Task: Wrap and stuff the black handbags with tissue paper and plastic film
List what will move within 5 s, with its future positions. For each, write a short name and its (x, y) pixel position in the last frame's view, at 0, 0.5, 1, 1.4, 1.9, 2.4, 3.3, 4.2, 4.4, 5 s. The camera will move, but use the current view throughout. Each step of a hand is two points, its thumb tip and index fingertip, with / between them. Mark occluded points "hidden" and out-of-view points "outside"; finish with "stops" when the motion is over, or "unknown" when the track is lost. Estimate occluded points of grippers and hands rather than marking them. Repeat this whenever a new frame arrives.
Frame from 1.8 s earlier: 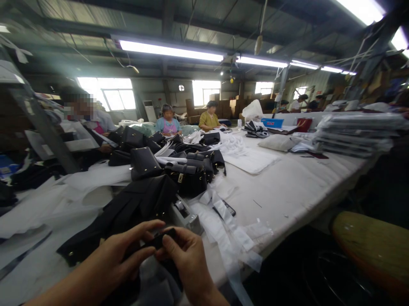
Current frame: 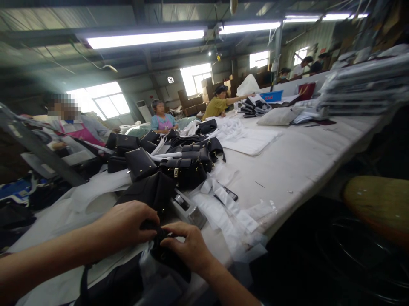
black handbag with wrapped handle: (137, 276) (139, 279) (139, 280) (139, 282) (141, 285) (138, 290) (136, 286) (138, 289) (138, 290) outside
black leather shoulder strap: (84, 281) (89, 279) (93, 280) (104, 280) (98, 279) (104, 285) (94, 294) (102, 292) (101, 287) (110, 285)
left hand: (151, 231)/(158, 225) (151, 231)/(158, 225) (149, 233)/(155, 232) (153, 232)/(157, 232) (151, 234)/(155, 234) (153, 236)/(154, 238) (153, 238)/(155, 236) (147, 245)/(155, 252) (147, 237)/(159, 244) (154, 237)/(157, 245)
right hand: (159, 242)/(158, 230) (159, 243)/(159, 230) (158, 244)/(159, 229) (159, 243)/(159, 228) (157, 246)/(157, 230) (155, 249)/(157, 231) (154, 249)/(162, 225) (154, 253)/(157, 235) (154, 251)/(159, 232) (148, 262)/(155, 237)

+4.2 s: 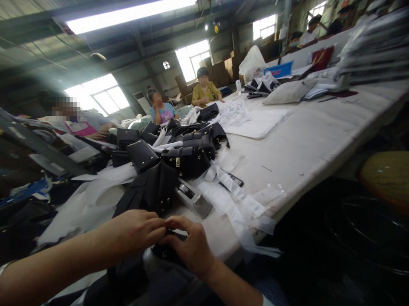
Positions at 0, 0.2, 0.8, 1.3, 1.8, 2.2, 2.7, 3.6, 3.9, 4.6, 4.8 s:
black handbag with wrapped handle: (144, 276) (143, 278) (138, 290) (151, 248) (153, 251) (159, 268) (162, 269) (153, 294) (155, 293) (140, 301) (140, 297)
black leather shoulder strap: (111, 279) (109, 275) (118, 272) (155, 236) (152, 247) (148, 251) (149, 252) (169, 254) (172, 253) (164, 252) (166, 248)
left hand: (152, 234)/(161, 239) (152, 226)/(164, 232) (157, 226)/(162, 234) (146, 239)/(144, 247) (158, 256)/(164, 245) (156, 253)/(158, 247) (158, 256)/(158, 249) (156, 264)/(157, 255) (157, 261)/(158, 251) unknown
right hand: (159, 240)/(161, 224) (160, 239)/(163, 221) (154, 250)/(160, 226) (162, 248)/(161, 236) (160, 256)/(167, 237) (163, 252)/(167, 241) (152, 263)/(159, 250) (215, 246)/(212, 249) (223, 246)/(218, 246) (177, 260)/(173, 253) (169, 269)/(168, 258)

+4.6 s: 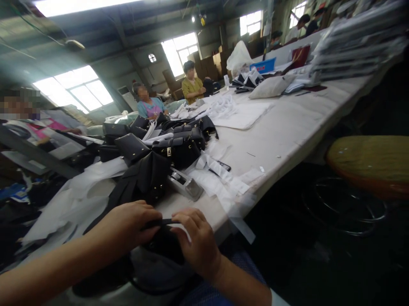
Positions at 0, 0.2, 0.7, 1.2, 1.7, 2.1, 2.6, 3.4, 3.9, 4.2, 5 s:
black handbag with wrapped handle: (141, 259) (139, 260) (133, 261) (132, 262) (134, 264) (134, 260) (138, 265) (135, 272) (136, 272) (138, 273) (140, 273)
black leather shoulder strap: (160, 223) (162, 222) (156, 222) (154, 222) (151, 224) (130, 304) (137, 291) (134, 286) (135, 281) (133, 283) (133, 285)
right hand: (172, 228)/(168, 222) (166, 239)/(164, 230) (156, 232)/(154, 231) (157, 232)/(154, 228) (165, 226)/(163, 219) (155, 227)/(153, 222) (156, 230)/(158, 228) (153, 234)/(156, 231) (153, 232)/(155, 230) (154, 232)/(151, 222) (151, 234)/(149, 223)

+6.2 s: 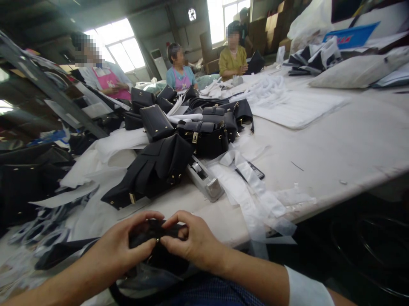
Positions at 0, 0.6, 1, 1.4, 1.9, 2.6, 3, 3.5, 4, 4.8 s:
black handbag with wrapped handle: (147, 263) (145, 253) (129, 243) stops
black leather shoulder strap: (120, 296) outside (63, 248) outside hidden outside outside outside (92, 213) (93, 230)
left hand: (156, 241)/(163, 222) (114, 271)/(135, 230) (8, 289)/(52, 257) outside unknown
right hand: (161, 244)/(163, 230) (167, 236)/(160, 223) (167, 199)/(158, 190) (6, 239)/(27, 223) unknown

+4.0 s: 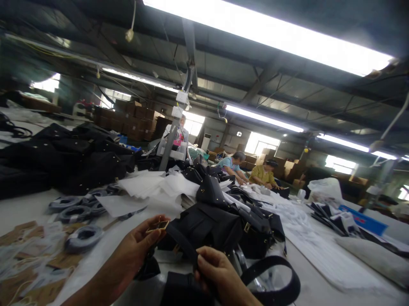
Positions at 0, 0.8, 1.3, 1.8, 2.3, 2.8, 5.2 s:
black leather shoulder strap: (265, 263) (255, 274) (250, 276) (244, 278) (238, 280) (241, 274) hidden
translucent plastic sleeve: hidden hidden outside outside outside (74, 300) (66, 299)
left hand: (162, 228)/(164, 217) (102, 231)/(129, 241) (92, 271)/(84, 270) outside (51, 283)/(61, 256) (128, 269)/(124, 270) (84, 274)/(78, 271)
right hand: (197, 258)/(192, 264) (204, 260)/(204, 279) unknown

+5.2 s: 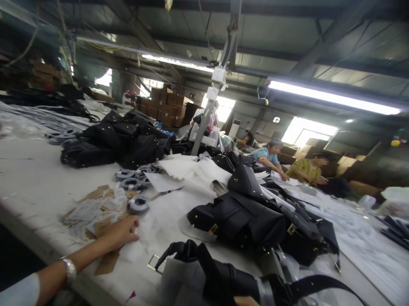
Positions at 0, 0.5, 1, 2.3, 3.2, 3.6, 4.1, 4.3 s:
translucent plastic sleeve: (131, 245) (147, 236) (167, 224) (224, 256) (214, 231) (216, 197) (166, 120) (165, 137)

